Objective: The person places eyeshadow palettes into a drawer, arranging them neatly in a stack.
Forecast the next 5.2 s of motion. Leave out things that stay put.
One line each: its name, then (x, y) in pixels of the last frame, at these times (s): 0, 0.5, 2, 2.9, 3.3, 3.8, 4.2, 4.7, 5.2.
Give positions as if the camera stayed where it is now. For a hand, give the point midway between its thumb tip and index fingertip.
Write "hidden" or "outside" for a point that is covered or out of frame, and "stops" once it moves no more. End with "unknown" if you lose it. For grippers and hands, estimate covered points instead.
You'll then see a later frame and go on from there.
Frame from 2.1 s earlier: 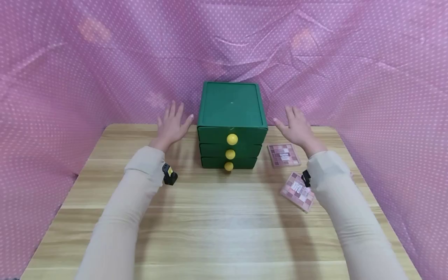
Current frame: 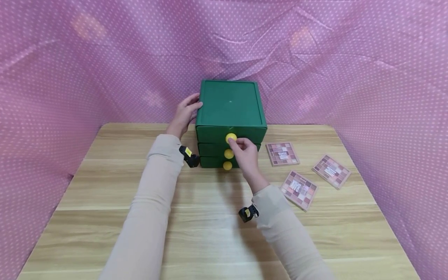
green drawer with yellow knob: (231, 135) (231, 135) (233, 149) (233, 157) stops
right hand: (228, 140) (226, 139) (229, 169) (229, 187) (229, 191) (228, 193) (241, 201) (272, 196) (295, 188)

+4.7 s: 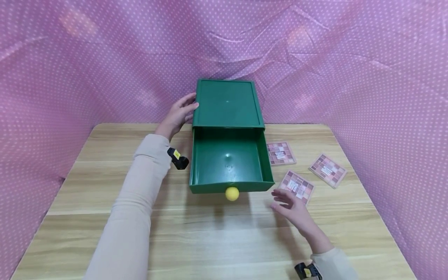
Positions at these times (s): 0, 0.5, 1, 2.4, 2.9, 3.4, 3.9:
pink eyeshadow palette: (295, 189) (295, 189) (293, 188) (295, 188) (301, 180) (305, 165) (301, 150)
right hand: (269, 197) (292, 188) (296, 193) (300, 195) (307, 184) (312, 170) (310, 157)

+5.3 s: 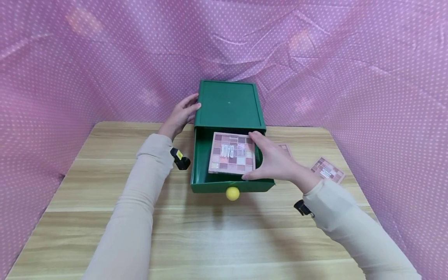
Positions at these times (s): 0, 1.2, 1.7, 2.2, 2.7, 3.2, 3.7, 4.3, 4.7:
pink eyeshadow palette: (232, 154) (215, 163) stops
right hand: (242, 154) (223, 161) (223, 163) (224, 159) (236, 146) (266, 131) (286, 132) (285, 145) (280, 154)

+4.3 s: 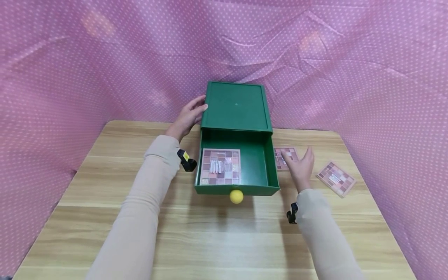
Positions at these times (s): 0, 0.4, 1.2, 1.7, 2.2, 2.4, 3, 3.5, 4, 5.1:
pink eyeshadow palette: (285, 159) (285, 159) (288, 159) (288, 161) (289, 160) (290, 159) (292, 154) (293, 139) (301, 125) (266, 136)
right hand: (293, 148) (288, 157) (287, 167) (287, 168) (289, 166) (290, 164) (298, 160) (301, 147) (307, 136) (281, 143)

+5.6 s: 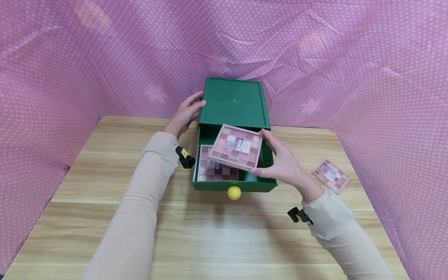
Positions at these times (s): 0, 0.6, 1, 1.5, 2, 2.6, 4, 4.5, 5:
pink eyeshadow palette: (235, 148) (225, 155) (223, 161) (220, 166) stops
right hand: (254, 150) (240, 151) (238, 158) (235, 165) (235, 164) (241, 160) (309, 150) (321, 163) (327, 175)

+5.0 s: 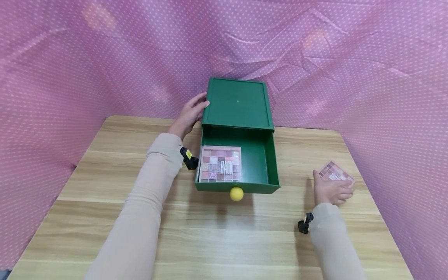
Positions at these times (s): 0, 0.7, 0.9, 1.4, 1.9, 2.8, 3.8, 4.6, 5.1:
pink eyeshadow palette: (337, 176) (337, 175) (336, 175) (337, 176) (336, 176) (335, 174) (334, 160) (337, 141) (332, 127)
right hand: (330, 176) (334, 178) (332, 177) (328, 177) (329, 179) (331, 180) (333, 167) (338, 148) (333, 133)

